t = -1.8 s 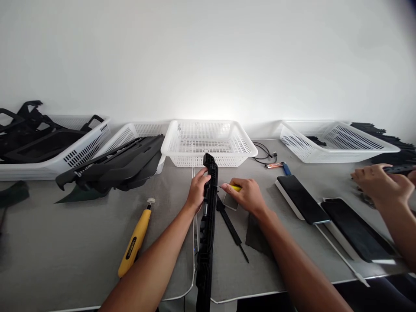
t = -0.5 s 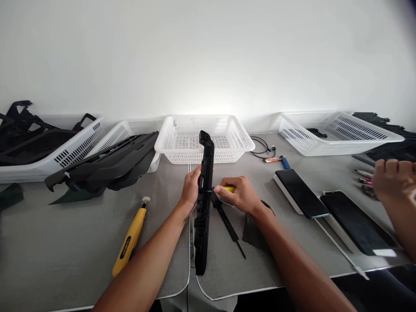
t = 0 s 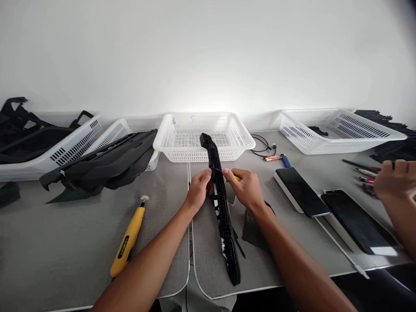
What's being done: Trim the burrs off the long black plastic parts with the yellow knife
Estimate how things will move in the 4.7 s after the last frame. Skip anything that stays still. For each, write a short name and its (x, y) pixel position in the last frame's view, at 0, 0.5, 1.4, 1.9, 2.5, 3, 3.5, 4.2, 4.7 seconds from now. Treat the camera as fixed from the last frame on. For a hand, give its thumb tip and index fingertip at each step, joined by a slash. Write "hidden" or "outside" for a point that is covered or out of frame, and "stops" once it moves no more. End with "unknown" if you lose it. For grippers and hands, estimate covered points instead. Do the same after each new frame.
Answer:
long black plastic part: (220, 205) (209, 198) (205, 171) (210, 170) (209, 170) (209, 170) (208, 168) (205, 171) (196, 169)
yellow utility knife: (234, 177) (226, 185) (233, 177) (227, 176) (230, 176) (233, 172) (228, 173) (222, 174) (223, 177)
left hand: (212, 167)/(212, 184) (200, 162)/(203, 176) (205, 164)/(207, 174) (210, 167)/(203, 180) (211, 168)/(204, 181) (210, 167)/(203, 181) (211, 167)/(204, 180) (208, 180)/(206, 169) (202, 187)/(188, 163)
right hand: (223, 168)/(234, 187) (213, 180)/(227, 192) (222, 171)/(229, 180) (220, 174)/(227, 177) (223, 172)/(228, 177) (227, 170)/(233, 178) (224, 170)/(229, 178) (218, 174)/(221, 178) (225, 181)/(228, 179)

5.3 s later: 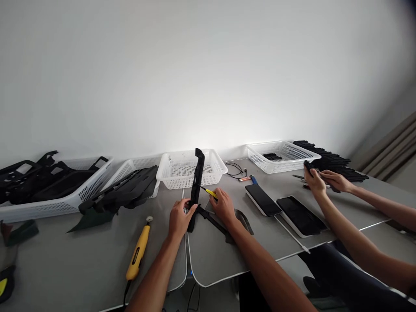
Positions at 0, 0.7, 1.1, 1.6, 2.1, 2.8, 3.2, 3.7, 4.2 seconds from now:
yellow utility knife: (211, 192) (213, 194) (217, 190) (219, 179) (242, 213) (210, 199) (211, 197) (213, 196) (215, 190)
dark sandpaper sheet: (242, 224) (242, 224) (242, 224) (242, 224) (231, 218) (235, 208) stops
left hand: (195, 205)/(192, 202) (191, 203)/(187, 205) (191, 203)/(185, 216) (191, 204)/(188, 213) (193, 204)/(190, 212) (193, 204)/(190, 213) (193, 204)/(190, 214) (192, 204)/(190, 214) (193, 206)/(191, 202)
right hand: (212, 196)/(213, 199) (215, 196)/(215, 198) (217, 192)/(216, 191) (217, 184)/(217, 180) (237, 208)/(237, 208) (204, 199)/(209, 193) (213, 200)/(216, 198) (214, 198)/(214, 200) (215, 191)/(214, 193)

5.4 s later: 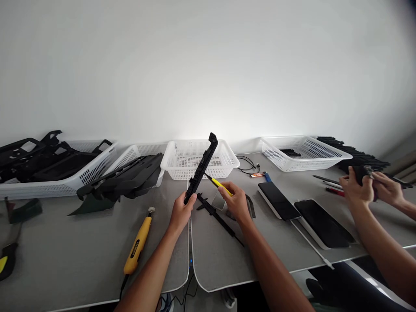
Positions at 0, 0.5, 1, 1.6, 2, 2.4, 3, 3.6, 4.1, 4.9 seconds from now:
yellow utility knife: (220, 185) (213, 188) (215, 190) (214, 189) (212, 191) (212, 191) (211, 190) (215, 189) (216, 188) (213, 194)
left hand: (196, 194)/(191, 204) (193, 193)/(189, 203) (194, 192)/(189, 203) (192, 193)/(188, 203) (191, 196)/(188, 203) (194, 197)/(193, 203) (196, 196)/(192, 205) (195, 192)/(191, 208) (194, 193)/(198, 203) (187, 188)/(187, 205)

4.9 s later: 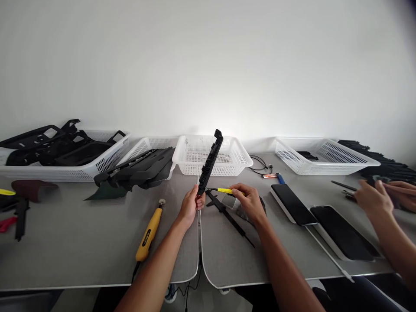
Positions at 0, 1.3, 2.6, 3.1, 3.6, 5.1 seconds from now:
long black plastic part: (209, 165) (203, 166) (204, 169) (204, 173) hidden (206, 183)

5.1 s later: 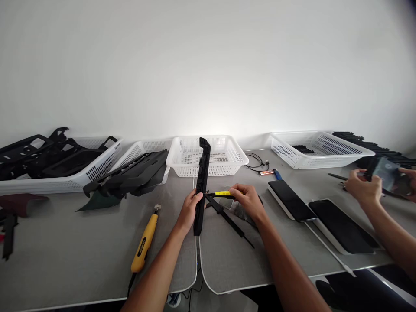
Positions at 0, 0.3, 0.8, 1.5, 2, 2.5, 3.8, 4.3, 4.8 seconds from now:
long black plastic part: (202, 185) (201, 188) (201, 193) (204, 191) (204, 193) (201, 205) (199, 207) (197, 213) (197, 218)
left hand: (202, 192)/(205, 197) (200, 191)/(205, 195) (197, 188)/(207, 196) (212, 197)/(208, 193) (210, 197)/(208, 193) (201, 191)/(204, 188) (198, 192)/(204, 189) (198, 191)/(205, 193) (200, 195)/(206, 196)

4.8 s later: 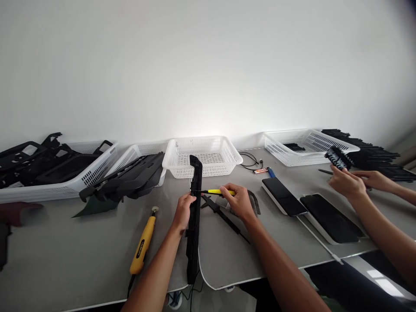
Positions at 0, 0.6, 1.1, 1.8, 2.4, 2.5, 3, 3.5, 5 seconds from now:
long black plastic part: (194, 218) (194, 218) (195, 220) (196, 221) (196, 221) (196, 222) (197, 222) (198, 224) (196, 233)
yellow utility knife: (215, 192) (216, 188) (215, 190) (216, 185) (221, 185) (221, 194) (216, 191) (220, 187) (210, 197)
left hand: (196, 196)/(202, 197) (197, 192)/(199, 200) (199, 195)/(202, 201) (201, 196)/(204, 202) (200, 196)/(204, 201) (200, 196)/(204, 201) (202, 196)/(205, 201) (199, 196)/(200, 195) (190, 189)/(194, 191)
right hand: (221, 187)/(221, 196) (222, 185)/(222, 193) (221, 186)/(220, 194) (222, 183)/(221, 193) (228, 182)/(228, 192) (227, 184)/(230, 196) (224, 182)/(225, 195) (229, 180)/(234, 194) (211, 197)/(217, 206)

